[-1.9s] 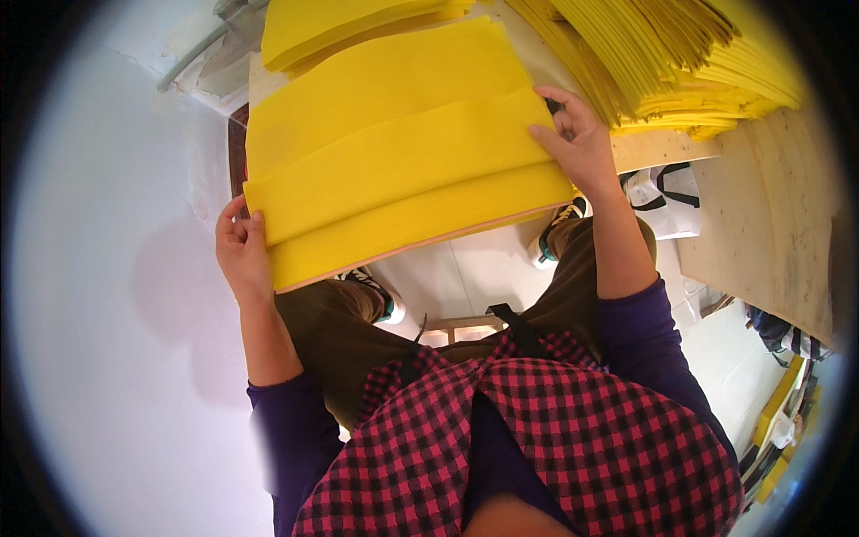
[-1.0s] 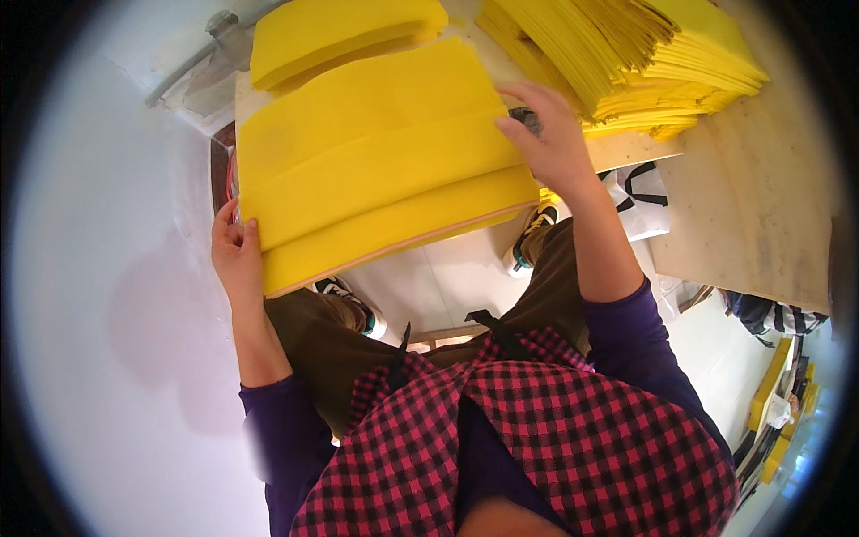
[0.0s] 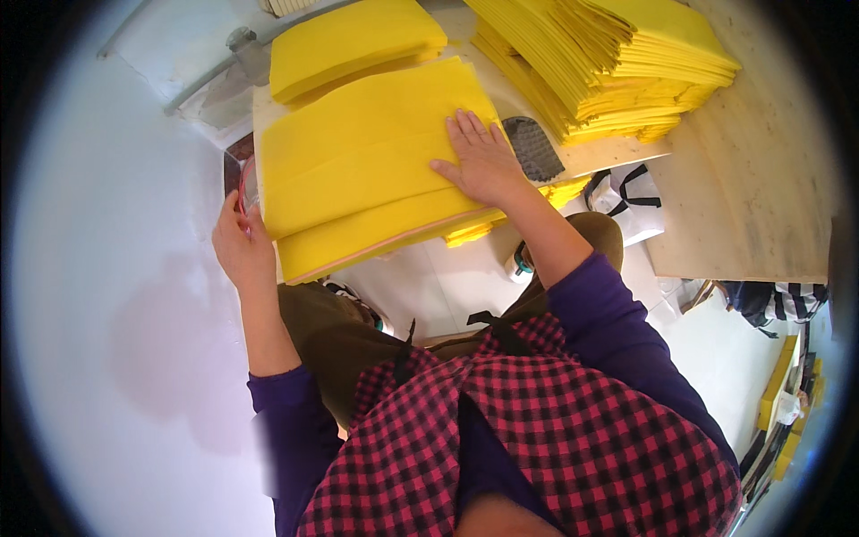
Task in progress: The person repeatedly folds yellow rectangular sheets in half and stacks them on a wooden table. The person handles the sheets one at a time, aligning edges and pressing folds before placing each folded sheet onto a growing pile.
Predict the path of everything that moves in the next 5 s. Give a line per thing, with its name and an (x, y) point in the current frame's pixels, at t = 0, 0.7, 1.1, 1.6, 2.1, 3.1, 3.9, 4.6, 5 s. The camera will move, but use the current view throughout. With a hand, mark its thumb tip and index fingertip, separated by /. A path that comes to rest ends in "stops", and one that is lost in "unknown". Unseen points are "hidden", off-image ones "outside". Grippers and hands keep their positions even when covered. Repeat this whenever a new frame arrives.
left hand: (262, 208)/(248, 188) (365, 176)/(327, 153) (323, 191)/(285, 175) (321, 193)/(281, 177) (294, 198)/(266, 178) (251, 233)/(265, 224) (254, 176)/(264, 172) (263, 176)/(269, 173) (265, 174)/(271, 176)
right hand: (434, 163)/(455, 118) (432, 165)/(453, 119) (442, 162)/(462, 117) (370, 194)/(383, 142) (491, 161)/(507, 125) (512, 131)/(501, 137) (488, 87)/(483, 94) stops

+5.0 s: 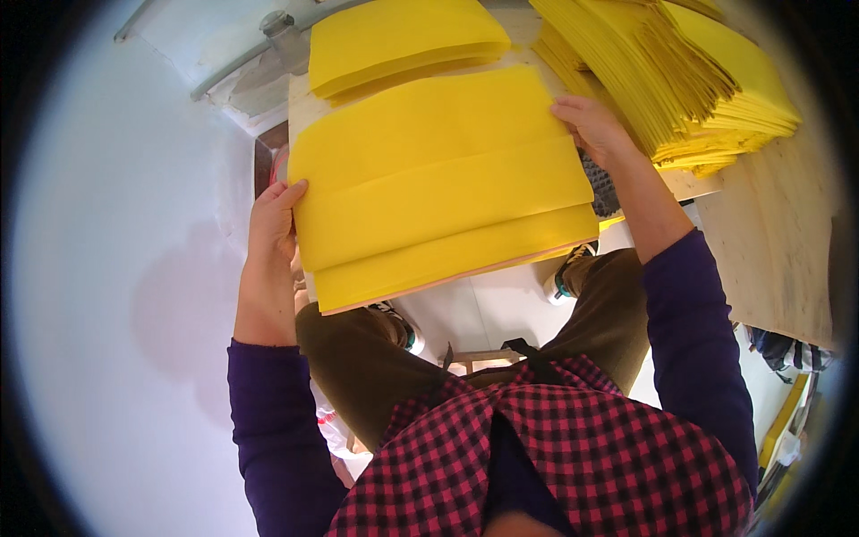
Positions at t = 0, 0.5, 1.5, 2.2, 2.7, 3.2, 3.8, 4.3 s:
left hand: (301, 179)/(308, 181) (300, 179)/(308, 179) (294, 183)/(301, 182) (299, 181)/(304, 181) (299, 181)/(303, 183) (297, 180)/(305, 180) (295, 178)/(307, 177) (307, 143)/(312, 139)
right hand: (552, 103)/(544, 107) (549, 105)/(542, 108) (546, 109)/(542, 105) (539, 115)/(540, 107) (543, 113)/(541, 107) (547, 118)/(547, 105) (551, 116)/(550, 107) (530, 92)/(526, 88)

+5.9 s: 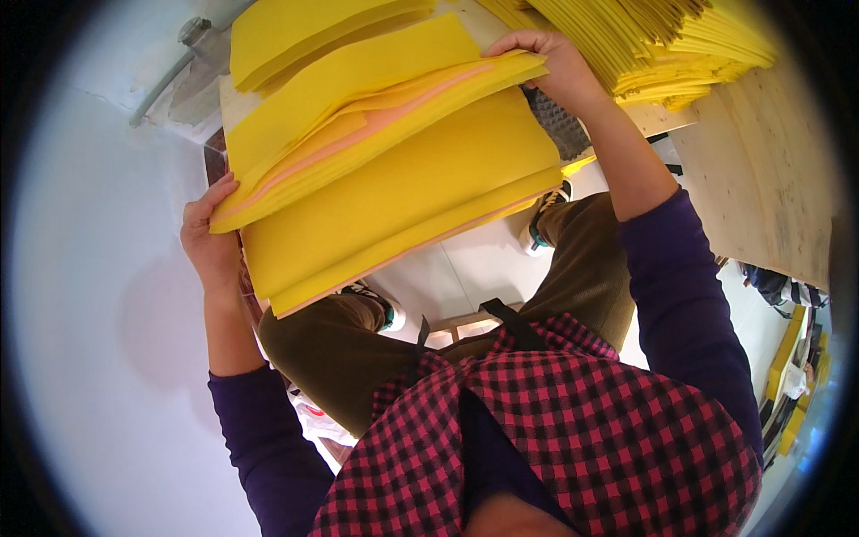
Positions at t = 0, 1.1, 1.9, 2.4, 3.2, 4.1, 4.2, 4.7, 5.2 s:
bunch of yellow sheets with a pink stripe: (372, 128) (382, 159) (378, 157) (375, 144) (377, 155) (372, 153) stops
left hand: (232, 199)/(232, 181) (250, 221)/(248, 207) (196, 227)/(209, 204) (351, 160)/(329, 126) (350, 162)/(334, 129) (335, 179)/(295, 151) (323, 184)/(285, 159) (427, 91)/(397, 70) (305, 163)/(263, 153)
right hand: (499, 62)/(489, 57) (503, 88)/(500, 85) (504, 97)/(503, 97) (505, 94)/(500, 94) (349, 160)/(360, 94) (407, 130)/(433, 76) stops

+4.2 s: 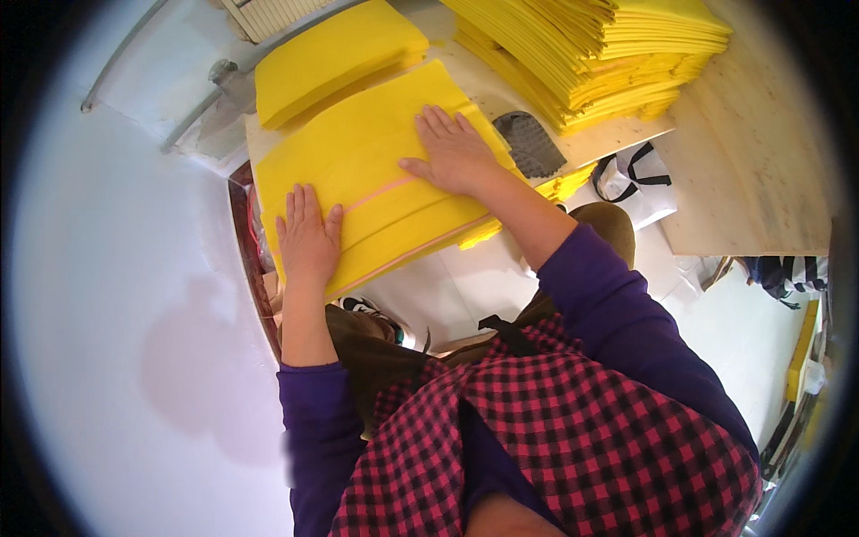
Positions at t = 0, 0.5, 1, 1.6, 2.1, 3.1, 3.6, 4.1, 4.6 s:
left hand: (337, 207)/(305, 187) (418, 128)/(394, 112) (321, 191)/(286, 182) (320, 195)/(281, 187) (301, 202)/(267, 199) (282, 238)/(260, 233) (267, 261)/(249, 251) (266, 261)/(239, 244) (272, 263)/(233, 234)
right hand: (404, 160)/(423, 115) (406, 162)/(424, 117) (405, 162)/(424, 114) (313, 205)/(331, 150) (413, 154)/(433, 110) (413, 146)/(427, 112) (421, 142)/(413, 120) (417, 126)/(411, 114) (442, 133)/(435, 120)

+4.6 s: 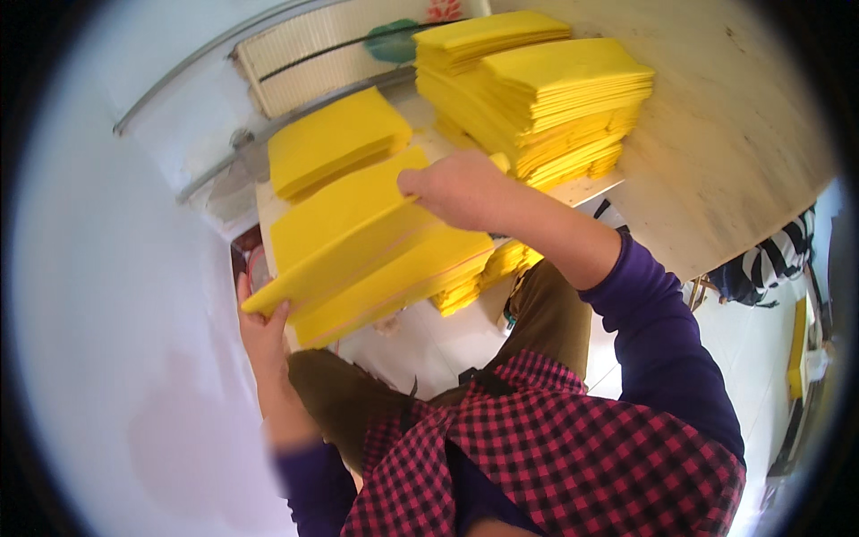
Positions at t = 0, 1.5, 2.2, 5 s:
bunch of yellow sheets with a pink stripe: (369, 242) outside (487, 29) hidden
left hand: (284, 300)/(252, 274) (353, 6)/(341, 8) (423, 52)/(438, 41) (440, 48)/(428, 43)
right hand: (420, 199)/(415, 190) outside (553, 35)/(542, 29) unknown

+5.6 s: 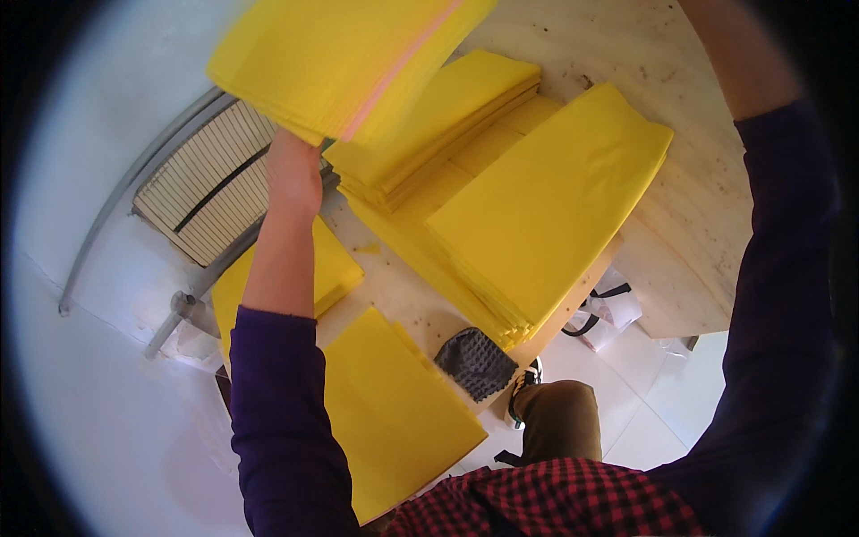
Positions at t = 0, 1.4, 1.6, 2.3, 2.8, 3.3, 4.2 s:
bunch of yellow sheets with a pink stripe: (362, 47) (339, 47) (310, 13) (375, 21) (369, 53) (353, 47) (427, 95)
left hand: (312, 109)/(308, 104) (157, 138)/(157, 118) (101, 92)/(107, 70) (141, 110)/(207, 93) (288, 154)/(315, 121) (287, 104)/(284, 89) (347, 137)/(311, 145)

